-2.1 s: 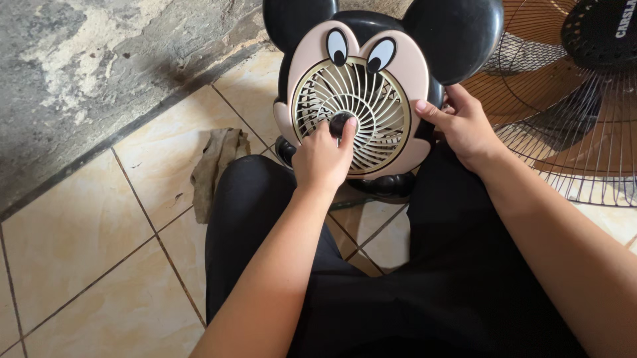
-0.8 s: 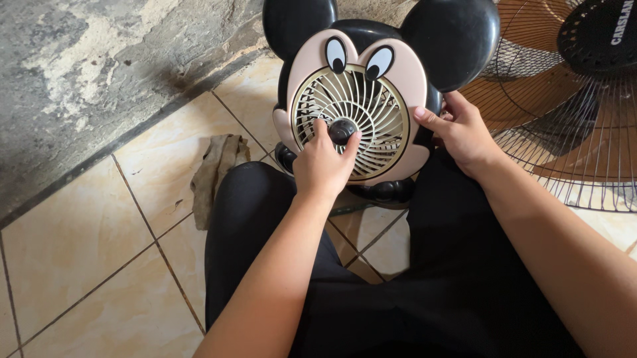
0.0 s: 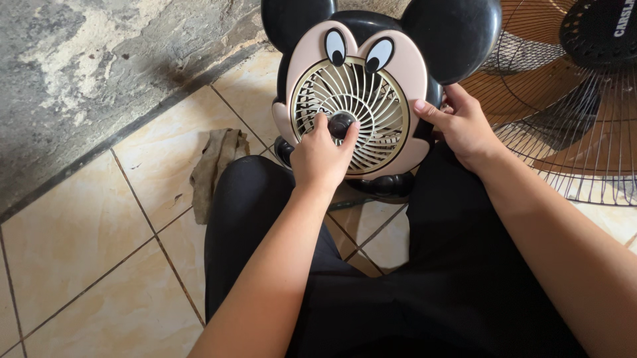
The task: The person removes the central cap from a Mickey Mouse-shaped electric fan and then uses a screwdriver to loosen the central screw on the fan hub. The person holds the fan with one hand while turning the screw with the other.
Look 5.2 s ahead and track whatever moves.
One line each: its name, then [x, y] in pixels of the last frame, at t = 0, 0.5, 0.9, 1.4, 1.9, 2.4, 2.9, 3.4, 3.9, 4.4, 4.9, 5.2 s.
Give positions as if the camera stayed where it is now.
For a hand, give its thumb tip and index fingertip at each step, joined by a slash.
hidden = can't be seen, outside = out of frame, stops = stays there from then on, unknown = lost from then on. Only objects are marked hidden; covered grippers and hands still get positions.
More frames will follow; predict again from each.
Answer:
left hand: [355, 124]/[328, 126] [357, 127]/[323, 124] [354, 121]/[331, 135] [357, 130]/[326, 122] [357, 129]/[325, 124] [357, 119]/[335, 135] [357, 124]/[331, 131] [357, 127]/[325, 120] [357, 122]/[333, 134] [355, 131]/[332, 108] [357, 126]/[330, 118] [350, 138]/[338, 107]

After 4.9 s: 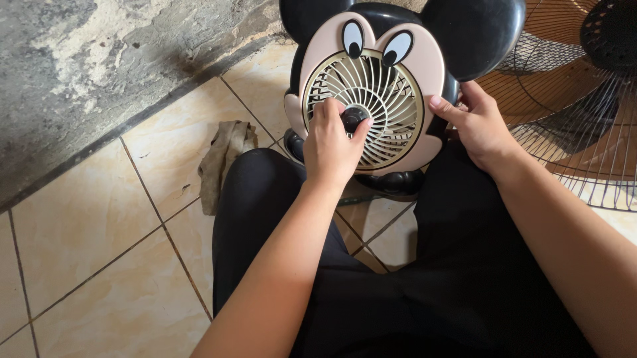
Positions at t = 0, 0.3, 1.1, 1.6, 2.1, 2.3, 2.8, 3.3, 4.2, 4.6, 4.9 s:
left hand: [369, 122]/[342, 113] [361, 134]/[351, 102] [365, 129]/[340, 116] [362, 127]/[341, 115] [357, 138]/[343, 109] [360, 131]/[338, 114] [363, 123]/[332, 119] [369, 124]/[336, 121] [369, 118]/[331, 130] [363, 115]/[335, 138] [357, 108]/[335, 140]

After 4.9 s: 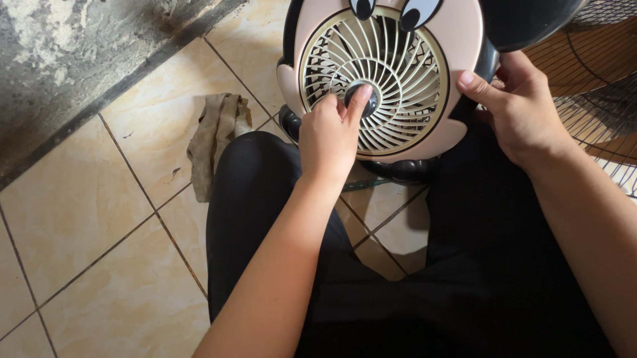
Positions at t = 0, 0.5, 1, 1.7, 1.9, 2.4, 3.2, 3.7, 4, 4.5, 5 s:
round black fan cap: [361, 99] [361, 98] [361, 96] [360, 114] [359, 118] [356, 117] [387, 192] [385, 199] [381, 197] stops
teal screwdriver: [360, 185] [360, 185] [360, 185] [360, 185] [360, 185] [360, 185] [360, 185] [360, 185] [392, 185] [383, 181] [197, 49]
left hand: [372, 85]/[345, 121] [344, 81]/[365, 126] [338, 85]/[365, 119] [355, 105]/[375, 127] [354, 109]/[368, 126] [348, 110]/[352, 132] [383, 185]/[375, 182] [376, 187]/[379, 180] [368, 187]/[367, 179] [355, 180]/[360, 175] [230, 40]/[245, 48]
right hand: [460, 77]/[466, 45] [460, 74]/[466, 37] [463, 72]/[468, 41] [462, 75]/[468, 39] [460, 77]/[465, 44] [468, 69]/[465, 38] [472, 38]/[463, 19] [472, 43]/[464, 27] [474, 39]/[466, 22] [473, 43]/[467, 24] [465, 46]/[454, 30]

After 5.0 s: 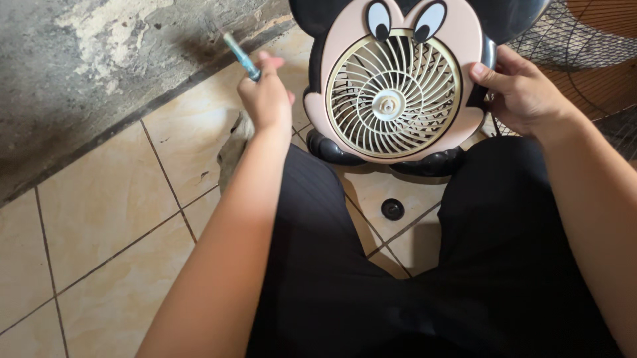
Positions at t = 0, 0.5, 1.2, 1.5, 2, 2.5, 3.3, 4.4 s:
teal screwdriver: [245, 60] [291, 49] [315, 50] [313, 44] [312, 40] [344, 56] [436, 137] [415, 110]
left hand: [269, 56]/[280, 65] [310, 41]/[318, 60] [333, 44]/[314, 47] [333, 48]/[319, 53] [339, 59]/[316, 42] [344, 58]/[305, 37] [334, 54]/[300, 35] [335, 47]/[303, 31]
right hand: [474, 66]/[464, 54] [473, 53]/[463, 34] [481, 31]/[512, 19] [360, 59]/[364, 54] [310, 50]/[322, 50] [357, 40]/[357, 40] [435, 116]/[425, 119] [436, 100]/[434, 112]

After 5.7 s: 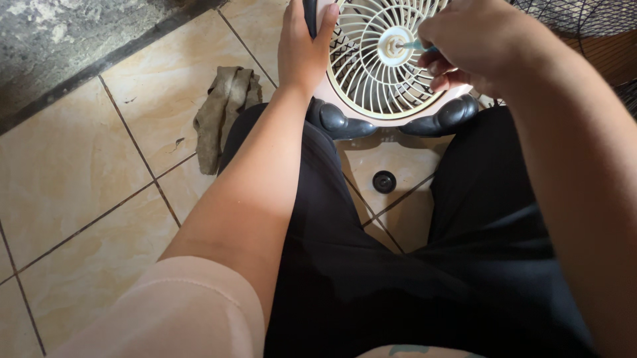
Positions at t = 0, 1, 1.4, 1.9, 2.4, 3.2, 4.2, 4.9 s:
teal screwdriver: [422, 45] [416, 41] [442, 27] [437, 22] [446, 12] [438, 11] [444, 20] [436, 25]
right hand: [421, 34]/[419, 47] [423, 31]/[442, 20] [436, 33]/[442, 14] [426, 29]/[423, 21] [438, 4]/[444, 4] [430, 15]/[426, 15] [428, 28]/[439, 18] [420, 37]/[422, 15]

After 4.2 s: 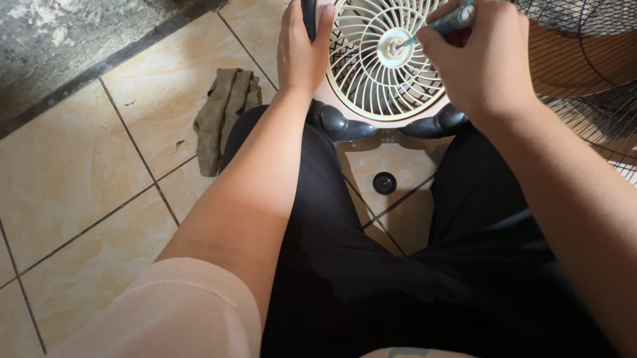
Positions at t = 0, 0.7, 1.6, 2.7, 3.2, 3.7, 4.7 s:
teal screwdriver: [441, 27] [433, 32] [448, 27] [434, 22] [445, 34] [564, 40] [513, 87]
left hand: [329, 10]/outside [329, 11]/outside [330, 10]/outside [328, 10]/outside [330, 10]/outside [329, 12]/outside outside/[318, 10]
right hand: [425, 35]/[436, 25] [418, 43]/[419, 22] [415, 25]/[418, 23] [421, 20]/[424, 30] [428, 28]/[430, 33] outside [507, 41]/[488, 61]

